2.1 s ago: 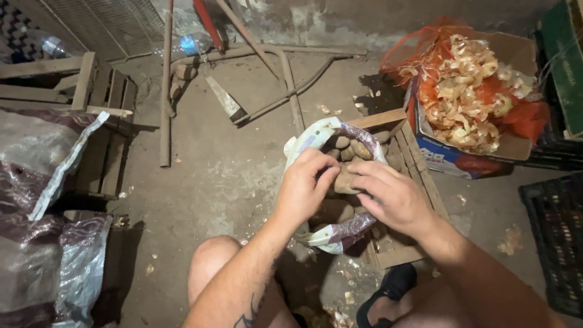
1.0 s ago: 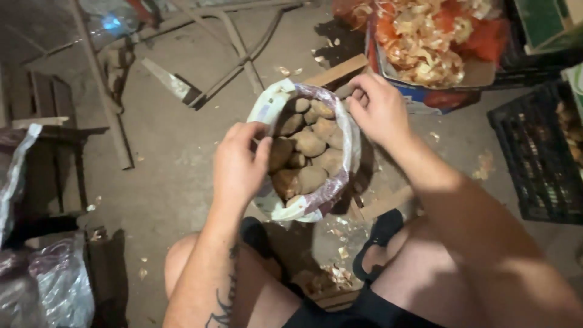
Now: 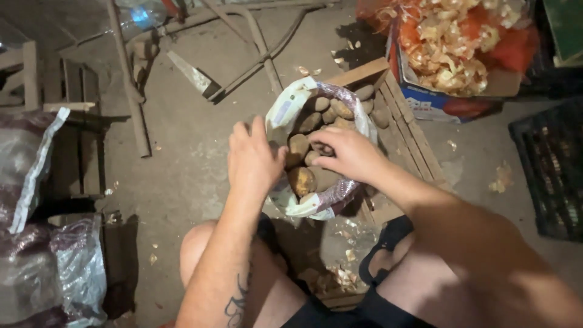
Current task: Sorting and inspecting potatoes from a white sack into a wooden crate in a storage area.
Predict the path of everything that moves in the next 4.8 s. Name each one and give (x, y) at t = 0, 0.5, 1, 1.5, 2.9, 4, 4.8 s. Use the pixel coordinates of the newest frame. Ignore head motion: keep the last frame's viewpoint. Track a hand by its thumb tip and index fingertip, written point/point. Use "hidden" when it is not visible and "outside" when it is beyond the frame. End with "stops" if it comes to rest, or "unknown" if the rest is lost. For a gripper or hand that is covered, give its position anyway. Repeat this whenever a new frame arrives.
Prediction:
large long potato with yellow end: (302, 180) (296, 179) (330, 137) (318, 145) (340, 140) (327, 131) (334, 123)
left hand: (288, 149)/(268, 122) (269, 165)/(261, 144) (306, 151)/(289, 117) (315, 165)/(317, 125) (339, 171)/(327, 117) (327, 161)/(306, 115) (318, 142)/(307, 119)
right hand: (312, 168)/(307, 143) (297, 193)/(296, 171) (347, 126)/(339, 103) (364, 128)/(337, 93) (374, 134)/(344, 107) (360, 121)/(345, 107) (329, 155)/(332, 142)

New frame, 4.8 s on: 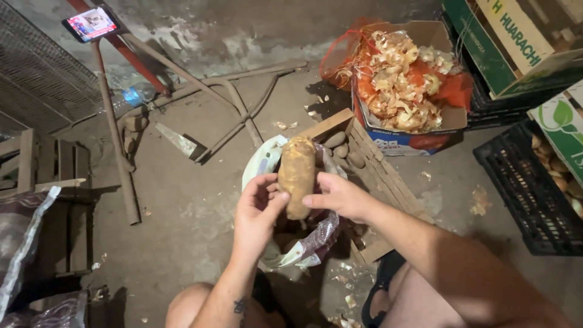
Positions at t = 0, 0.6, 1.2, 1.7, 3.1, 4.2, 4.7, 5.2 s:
large long potato with yellow end: (297, 176) (291, 177) (290, 184) (343, 126) hidden hidden hidden hidden
left hand: (287, 194)/(276, 174) (275, 190)/(265, 172) (278, 191)/(266, 169) (266, 188)/(253, 164) (281, 215)/(279, 189) (306, 195)/(287, 162) (293, 197)/(286, 175) (299, 199)/(291, 176)
right hand: (296, 204)/(298, 193) (293, 212)/(298, 189) (303, 209)/(301, 178) (335, 150)/(346, 140) (324, 179)/(326, 164) (325, 200)/(313, 161) (318, 192)/(308, 159) (317, 200)/(311, 153)

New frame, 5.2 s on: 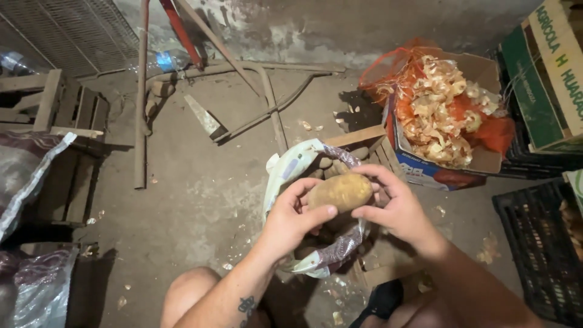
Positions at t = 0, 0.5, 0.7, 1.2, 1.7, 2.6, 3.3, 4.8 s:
oblong yellowish potato: (340, 193) (394, 172) (385, 189) hidden hidden hidden hidden hidden
long brown potato: hidden hidden hidden hidden hidden (352, 184) (341, 198) (339, 210)
left hand: (335, 209)/(327, 182) (320, 200)/(309, 173) (319, 200)/(315, 182) (309, 213)/(309, 202) (322, 242)/(314, 227) (339, 222)/(325, 180) (336, 222)/(332, 182) (325, 223)/(330, 209)
right hand: (350, 213)/(353, 163) (384, 181)/(388, 161) (376, 196)/(382, 184) (368, 168)/(373, 150) (346, 198)/(335, 193) (365, 183)/(362, 162) (354, 202)/(345, 173) (349, 205)/(344, 203)

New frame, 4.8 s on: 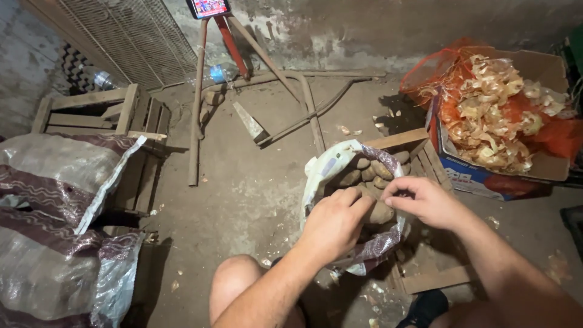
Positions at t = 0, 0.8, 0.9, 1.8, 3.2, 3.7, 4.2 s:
long brown potato: (376, 208) (375, 198) (380, 191) (376, 195) (370, 183) (375, 189) (427, 162)
left hand: (361, 219)/(366, 205) (368, 217)/(366, 181) (369, 217)/(368, 175) (374, 212)/(365, 186) (350, 184)/(356, 184) (367, 203)/(361, 183) (372, 222)/(369, 203)
right hand: (386, 204)/(382, 202) (381, 198)/(375, 172) (386, 190)/(379, 173) (392, 207)/(382, 172) (392, 204)/(398, 147) (389, 200)/(387, 165) (436, 163)/(437, 154)

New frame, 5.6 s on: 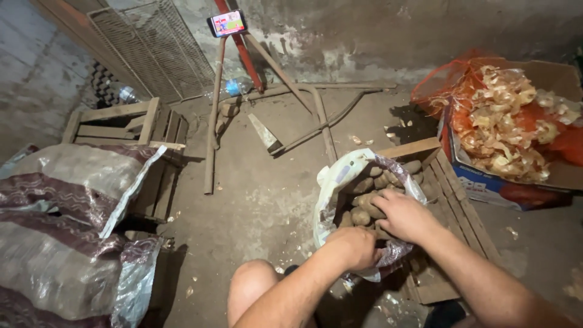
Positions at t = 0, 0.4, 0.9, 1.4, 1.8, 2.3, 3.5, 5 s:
plump oval potato: (373, 205) (372, 204) (375, 194) (386, 207) (386, 202) (384, 200) (387, 196) (386, 191)
left hand: (384, 249)/(371, 240) (382, 249)/(371, 242) (381, 218)/(379, 208) (385, 229)/(386, 188) (386, 227)/(380, 182) (392, 222)/(379, 179) (387, 215)/(375, 180) (383, 208)/(371, 186)
right hand: (379, 224)/(370, 203) (380, 221)/(369, 192) (379, 220)/(375, 187) (393, 207)/(380, 185) (393, 204)/(384, 182) (393, 207)/(383, 177) (402, 197)/(391, 177) (407, 198)/(395, 167)

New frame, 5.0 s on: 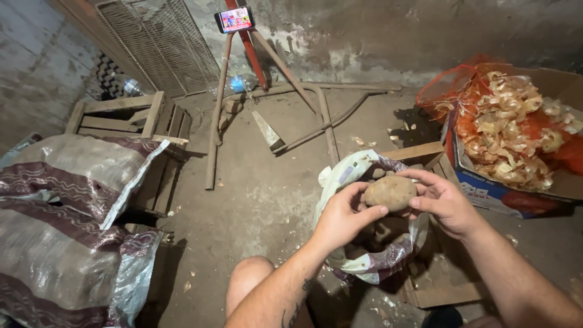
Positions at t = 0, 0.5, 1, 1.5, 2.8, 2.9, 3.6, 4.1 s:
left hand: (386, 210)/(375, 187) (386, 212)/(369, 187) (393, 221)/(379, 180) (387, 213)/(377, 184) (391, 225)/(381, 185) (386, 218)/(374, 176) (375, 206)/(370, 176) (339, 201)/(328, 165)
right hand: (410, 200)/(399, 170) (408, 201)/(398, 169) (407, 197)/(394, 173) (399, 213)/(389, 178) (395, 210)/(385, 184) (392, 208)/(387, 177) (442, 213)/(440, 205) (394, 182)/(389, 174)

